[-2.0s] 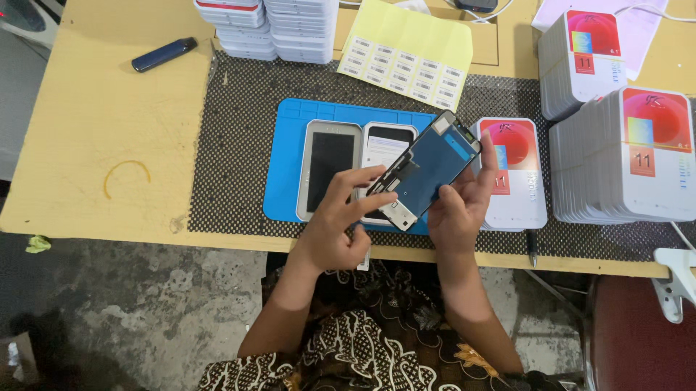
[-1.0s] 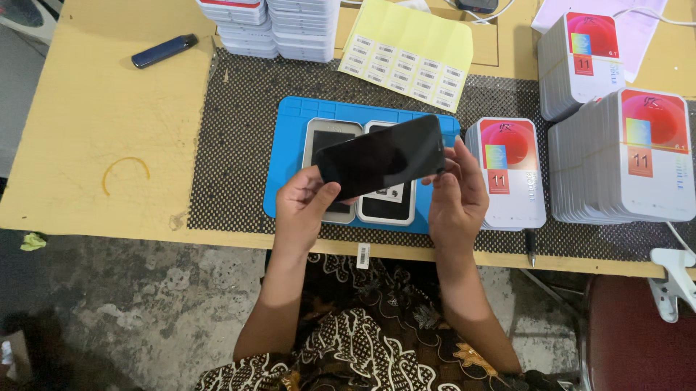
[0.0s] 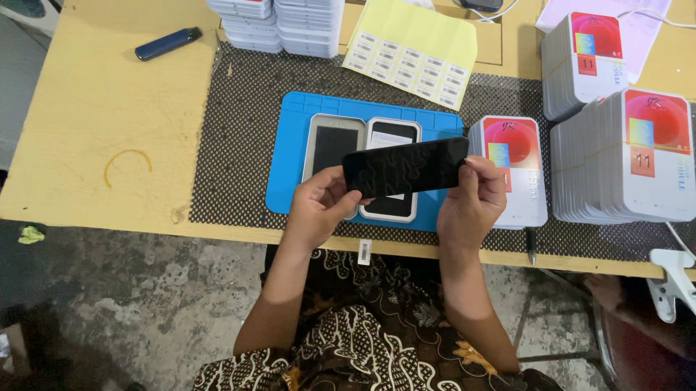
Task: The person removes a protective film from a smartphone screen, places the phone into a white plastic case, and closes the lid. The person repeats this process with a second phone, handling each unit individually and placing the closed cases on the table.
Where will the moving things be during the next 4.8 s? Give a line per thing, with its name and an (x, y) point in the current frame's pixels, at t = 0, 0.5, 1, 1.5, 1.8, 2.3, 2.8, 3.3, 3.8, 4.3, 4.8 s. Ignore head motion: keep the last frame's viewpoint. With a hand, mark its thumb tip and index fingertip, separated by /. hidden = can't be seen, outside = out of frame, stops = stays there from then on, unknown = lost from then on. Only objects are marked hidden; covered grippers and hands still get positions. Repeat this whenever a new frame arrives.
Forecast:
black smartphone screen: (406, 168) (389, 159) (377, 156) (380, 164) (380, 164) (378, 165) (377, 162) (372, 172) (355, 179) (348, 184) (346, 184)
left hand: (360, 194)/(360, 169) (349, 187)/(346, 163) (335, 186)/(330, 157) (327, 187)/(325, 170) (329, 182)/(329, 166) (329, 182)/(329, 164) (328, 179)/(328, 159) (312, 177)/(321, 157) (301, 178)/(318, 137) (294, 181)/(310, 138) (290, 178)/(308, 138)
right hand: (469, 169)/(473, 166) (443, 184)/(440, 186) (448, 186)/(445, 192) (451, 190)/(452, 197) (448, 192)/(449, 198) (449, 182)/(451, 191) (453, 172)/(457, 165) (434, 182)/(437, 176) (414, 193)/(414, 191) (410, 200)/(408, 200) (404, 202)/(404, 203)

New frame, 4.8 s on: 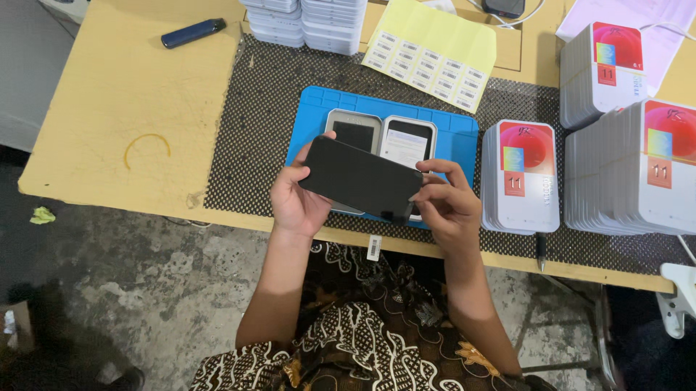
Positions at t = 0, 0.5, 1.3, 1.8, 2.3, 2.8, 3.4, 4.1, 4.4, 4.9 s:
black smartphone screen: (361, 179) (374, 184) (387, 187) (394, 187) (393, 185) (391, 182) (388, 184) (389, 144) (395, 138) (406, 146)
left hand: (306, 170)/(326, 132) (325, 165)/(332, 143) (332, 165)/(342, 153) (338, 170)/(345, 159) (343, 165)/(351, 153) (344, 166)/(350, 154) (343, 165)/(349, 153) (338, 165)/(335, 149) (359, 177)/(350, 162) (359, 184)/(350, 168)
right hand: (418, 199)/(418, 200) (437, 192)/(431, 193) (456, 182)/(449, 186) (468, 174)/(463, 180) (468, 173)/(462, 178) (470, 181)/(465, 190) (464, 195)/(466, 199) (410, 210)/(403, 185) (393, 225)/(381, 184) (470, 175)/(491, 135)

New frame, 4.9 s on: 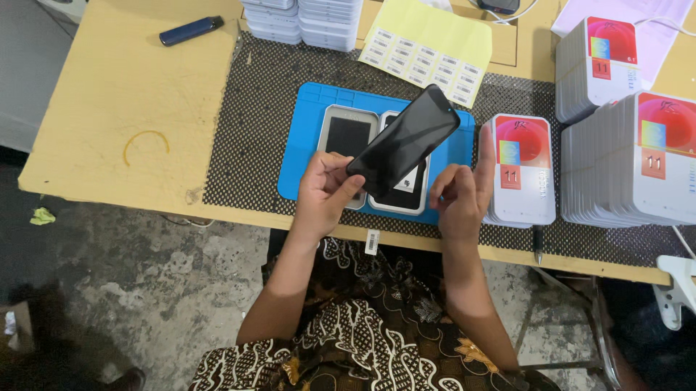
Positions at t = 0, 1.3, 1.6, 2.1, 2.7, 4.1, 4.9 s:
black smartphone screen: (403, 141) (405, 146) (416, 158) (431, 175) (427, 164) (400, 182) (409, 192)
left hand: (357, 179)/(349, 163) (385, 197)/(381, 162) (391, 211)/(386, 172) (400, 220)/(402, 181) (396, 217)/(395, 174) (397, 214)/(409, 192) (413, 230)/(421, 210)
right hand: (467, 168)/(488, 128) (405, 191)/(421, 147) (436, 180)/(430, 154) (457, 169)/(448, 153) (454, 175)/(441, 146) (455, 177)/(445, 160) (451, 171)/(455, 170)

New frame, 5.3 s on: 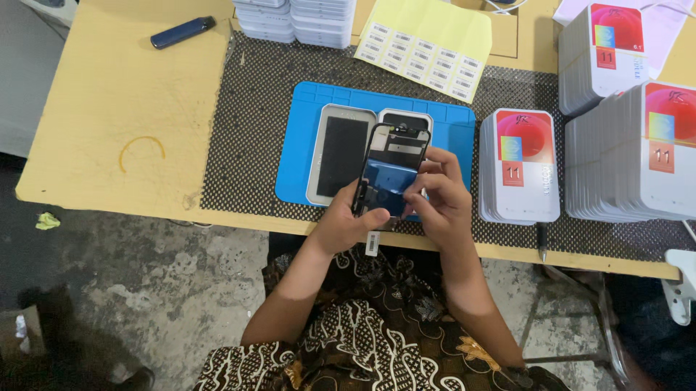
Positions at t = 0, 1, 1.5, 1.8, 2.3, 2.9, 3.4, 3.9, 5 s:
black smartphone screen: (391, 177) (353, 165) (362, 168) (373, 173) (370, 170) (361, 169) (371, 185) (371, 188) (370, 182)
small white barcode sticker: (372, 243) (370, 241) (388, 244) (371, 184) (359, 170) (354, 166) (373, 177) (382, 182) (371, 175)
clear pen with black grip: (542, 241) (542, 241) (542, 241) (542, 241) (542, 241) (542, 241) (542, 241) (547, 240) (585, 269)
left hand: (397, 211)/(401, 187) (355, 184)/(372, 165) (359, 195)/(374, 171) (364, 198)/(374, 189) (361, 198)/(372, 198) (359, 195)/(372, 192) (367, 208)/(374, 200) (372, 208)/(388, 192) (365, 204)/(383, 184)
right hand: (411, 193)/(411, 193) (392, 283)/(380, 252) (421, 272)/(402, 254) (380, 185)/(389, 165) (365, 169)/(373, 153) (377, 162)/(414, 143) (383, 184)/(420, 116) (557, 247)/(559, 252) (507, 290)/(523, 281)

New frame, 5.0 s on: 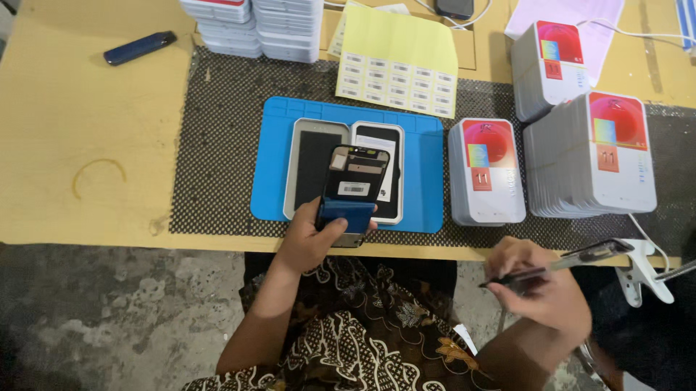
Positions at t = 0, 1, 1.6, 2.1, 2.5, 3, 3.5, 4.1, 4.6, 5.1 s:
black smartphone screen: (351, 195) (357, 188) (357, 189) (359, 191) (360, 190) (361, 188) (355, 189) (360, 185) (381, 169) (383, 156)
clear pen with black grip: (557, 264) (447, 218) (445, 219) (446, 217) (448, 221) (447, 219) (519, 214) (510, 238) stops
left hand: (348, 217)/(364, 196) (358, 214)/(369, 206) (358, 217)/(368, 209) (358, 217)/(368, 211) (360, 216)/(370, 210) (357, 216)/(369, 209) (354, 223)/(369, 201) (324, 203)/(356, 176) (388, 209)/(348, 135) (365, 180)/(361, 139)
right hand: (489, 290)/(503, 280) (380, 196)/(389, 196) (376, 195)/(387, 197) (380, 196)/(391, 198) (382, 196)/(392, 197) (381, 193)/(390, 199) (505, 243)/(508, 221) (518, 228)/(525, 206) (455, 256)/(456, 222) (396, 208)/(404, 168)

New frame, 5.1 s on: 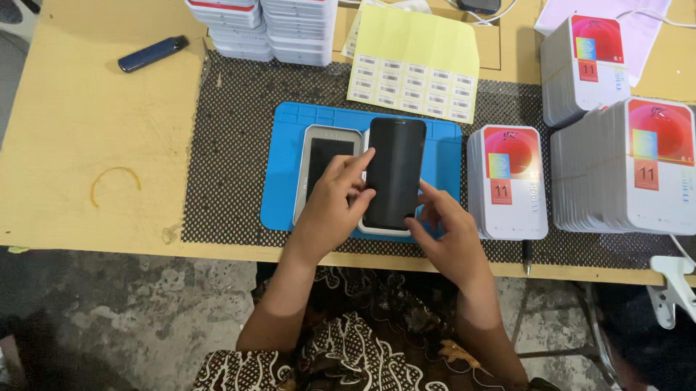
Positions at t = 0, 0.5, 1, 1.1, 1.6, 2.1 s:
white hinged case with red printed lid: (357, 179) (357, 179) (357, 179) (359, 179) (388, 175) (386, 183)
left hand: (376, 192)/(373, 149) (373, 201)/(377, 179) (343, 199)/(316, 171) (337, 204)/(291, 177) (391, 232)/(359, 167) (373, 232)/(382, 203)
right hand: (408, 220)/(418, 179) (408, 222)/(417, 183) (411, 222)/(401, 197) (408, 222)/(401, 195) (400, 228)/(416, 177) (407, 237)/(419, 190)

